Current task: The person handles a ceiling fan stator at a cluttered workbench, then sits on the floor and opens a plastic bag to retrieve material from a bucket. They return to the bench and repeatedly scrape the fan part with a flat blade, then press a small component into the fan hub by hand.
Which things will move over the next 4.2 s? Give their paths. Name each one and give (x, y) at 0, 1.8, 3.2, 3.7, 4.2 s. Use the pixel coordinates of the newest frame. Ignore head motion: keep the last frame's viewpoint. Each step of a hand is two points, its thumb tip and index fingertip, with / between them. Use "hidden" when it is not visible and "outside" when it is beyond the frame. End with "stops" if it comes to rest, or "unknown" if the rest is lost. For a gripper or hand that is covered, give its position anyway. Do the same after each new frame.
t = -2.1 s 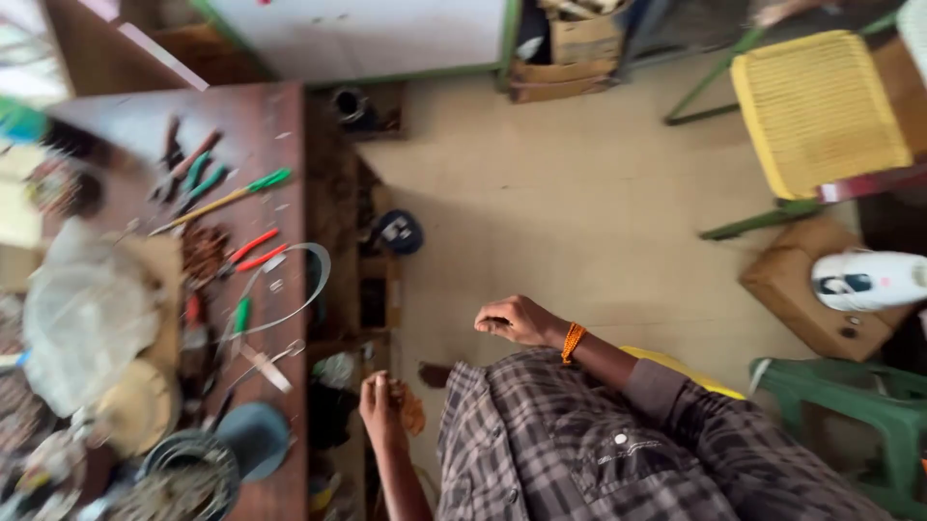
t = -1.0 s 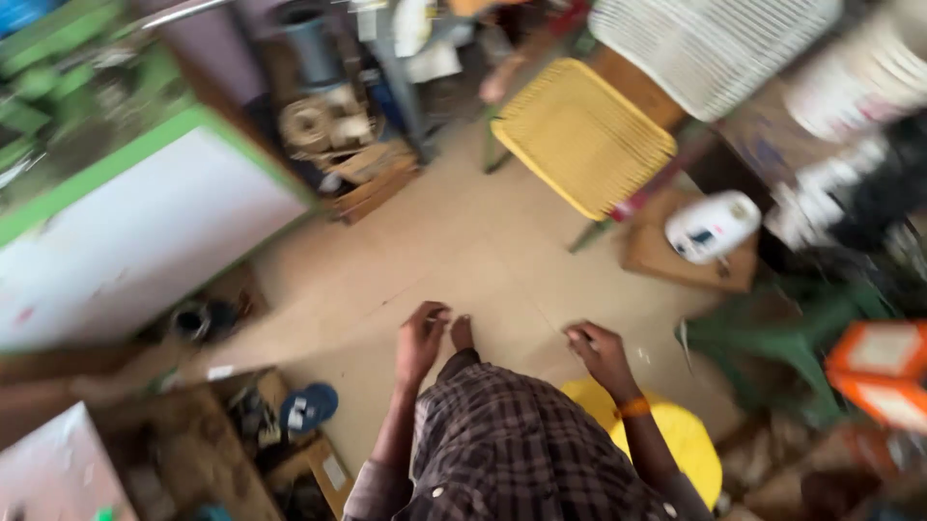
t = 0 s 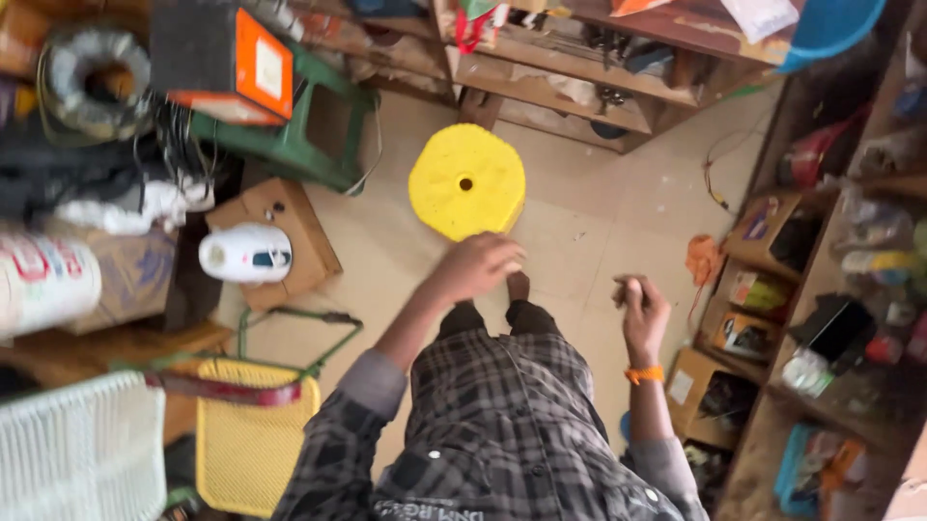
crumpled translucent plastic bag: (577, 93) (542, 92) (540, 173) stops
left hand: (516, 267)/(518, 254) (404, 221)/(401, 219) (427, 232)/(421, 227) (429, 230)/(422, 225) (421, 221)/(415, 219)
right hand: (633, 281)/(618, 283) (556, 99)/(560, 82) unknown

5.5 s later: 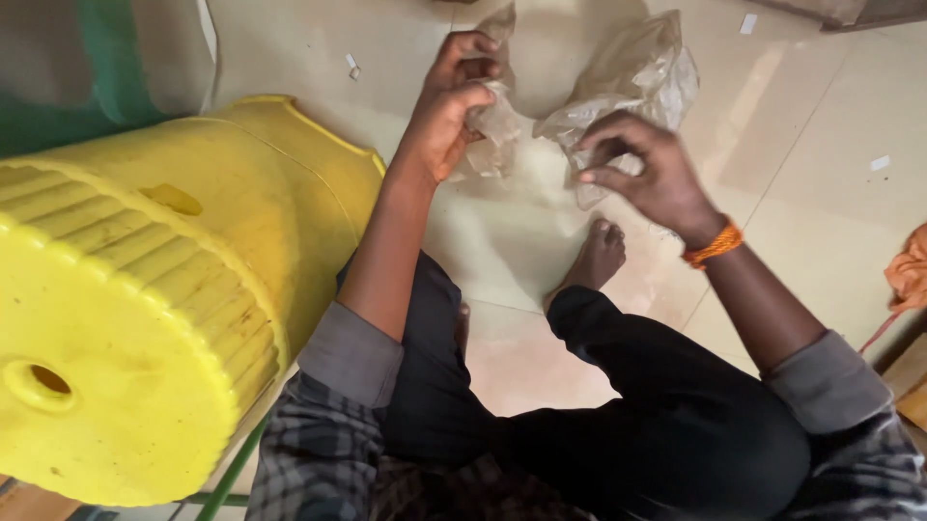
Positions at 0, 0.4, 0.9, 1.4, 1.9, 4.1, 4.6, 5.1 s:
clear plastic bag of small white pieces: (490, 101) (529, 88) (517, 90) (554, 96) (544, 93) (455, 155) stops
left hand: (492, 96)/(493, 50) (530, 83)/(548, 67) (555, 118)/(581, 87) (520, 80)/(526, 46) (517, 89)/(517, 69) (618, 58)/(644, 55) (479, 63)/(536, 68) (438, 62)/(522, 63)
right hand: (579, 174)/(582, 149) (556, 160)/(558, 143) (572, 137)/(568, 125) (593, 116)/(587, 87) (606, 128)/(598, 91) unknown

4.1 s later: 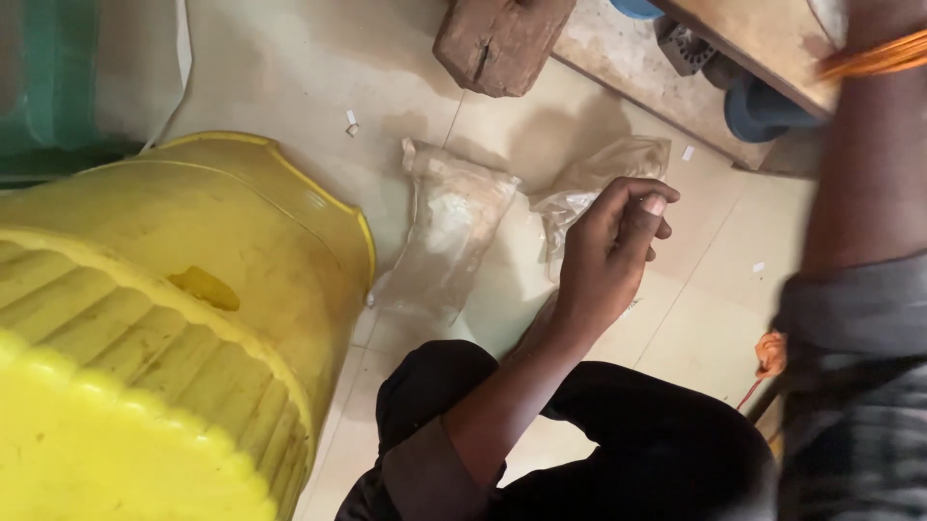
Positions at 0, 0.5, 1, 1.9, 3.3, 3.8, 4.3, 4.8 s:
full white plastic bag: hidden hidden (716, 6) (731, 6) outside stops
cream plastic bag of insulation pieces: hidden hidden hidden hidden hidden hidden outside (761, 290)
left hand: (657, 196)/(672, 195) (539, 178)/(581, 187) (501, 169)/(566, 179) (541, 165)/(586, 187) (398, 147)/(458, 169) (422, 160)/(482, 172) (546, 185)/(558, 201) (816, 389)/(779, 291)

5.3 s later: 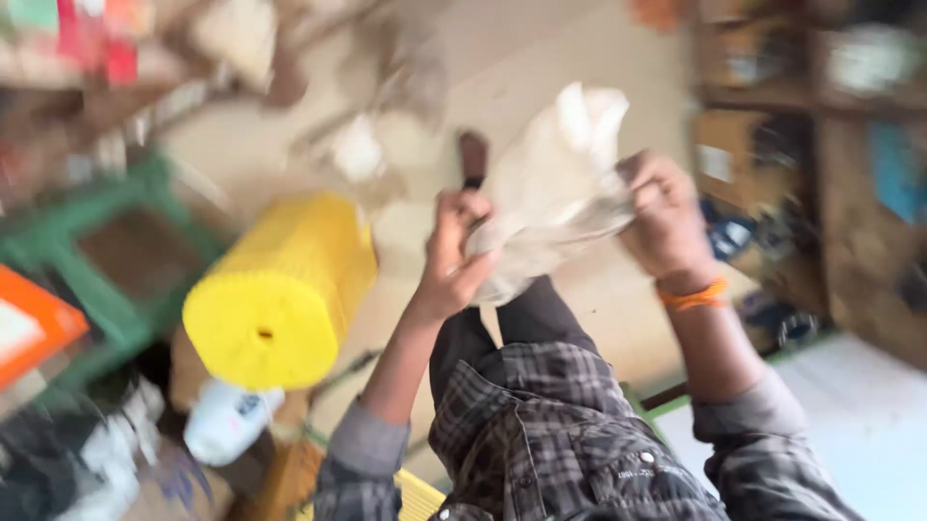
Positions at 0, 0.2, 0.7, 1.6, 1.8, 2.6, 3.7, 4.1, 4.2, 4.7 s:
cream plastic bag of insulation pieces: (550, 188) (725, 313) outside outside outside outside outside stops
left hand: (493, 255)/(480, 213) (642, 329)/(630, 288) outside outside outside outside outside outside outside (614, 262)/(607, 255)
right hand: (639, 198)/(628, 194) (819, 339)/(797, 332) outside outside outside outside outside outside outside outside

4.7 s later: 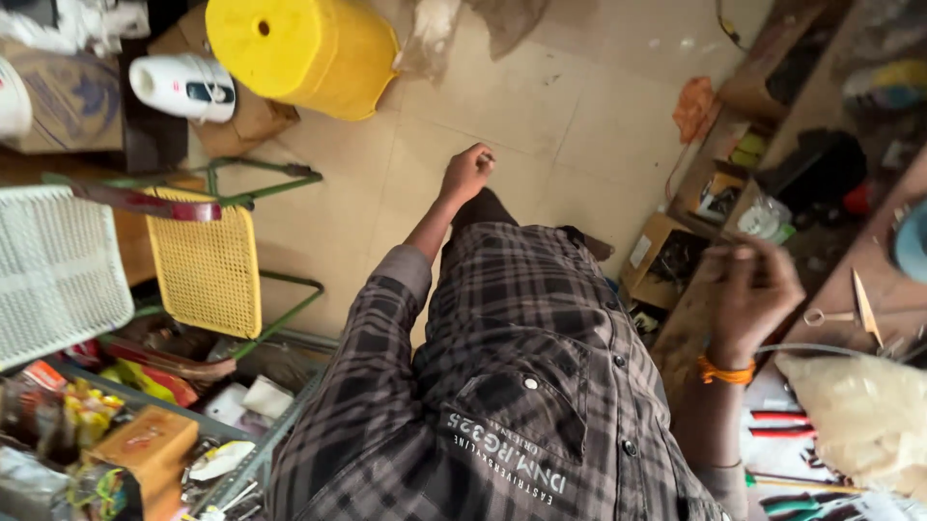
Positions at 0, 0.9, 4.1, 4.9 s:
left hand: (501, 156)/(501, 150) (380, 124)/(382, 116) outside (626, 105)/(637, 105)
right hand: (746, 247)/(733, 241) outside outside (626, 378)/(620, 363)

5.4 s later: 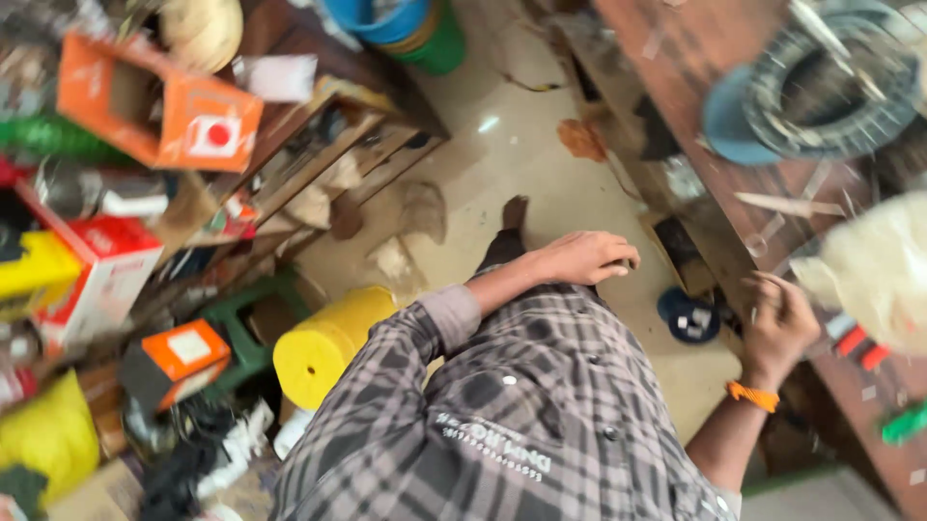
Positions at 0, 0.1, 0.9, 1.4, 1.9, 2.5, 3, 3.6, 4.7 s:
nested blue plastic buckets: (380, 14) (380, 14) outside (434, 85) (442, 168) (451, 164) (475, 188) (505, 163) hidden
stack of yellow and green buckets: (432, 41) (432, 41) hidden hidden (465, 101) (460, 94) (482, 111) (485, 103) (485, 103)
left hand: (626, 275)/(633, 266) (592, 235)/(604, 222) (420, 35)/(421, 23) (466, 164)/(477, 150) (464, 248)/(477, 225) (477, 253)/(484, 224) (443, 226)/(421, 198) (438, 227)/(437, 196) (426, 170)/(425, 174)
right hand: (769, 280)/(759, 276) (794, 261)/(779, 256) (570, 439)/(577, 446) (702, 266)/(699, 263) (550, 169)/(544, 174) (506, 151)/(508, 124) (520, 203)/(544, 171) (600, 217)/(605, 201) (544, 184)/(546, 177)

